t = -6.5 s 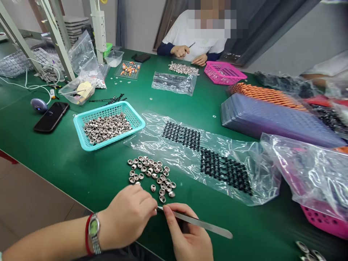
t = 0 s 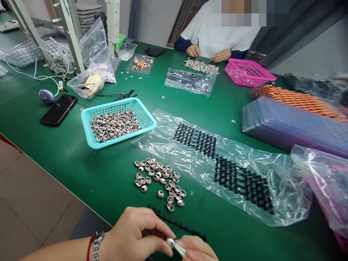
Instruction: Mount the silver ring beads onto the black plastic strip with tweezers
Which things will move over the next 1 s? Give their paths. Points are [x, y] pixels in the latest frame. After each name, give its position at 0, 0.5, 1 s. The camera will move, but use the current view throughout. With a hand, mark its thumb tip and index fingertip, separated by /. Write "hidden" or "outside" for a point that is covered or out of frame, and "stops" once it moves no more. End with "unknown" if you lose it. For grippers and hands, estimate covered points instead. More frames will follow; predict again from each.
metal tweezers: hidden [211, 242] [199, 230]
left hand: [177, 251]/[177, 244] [156, 181]/[156, 178] [154, 206]/[162, 206]

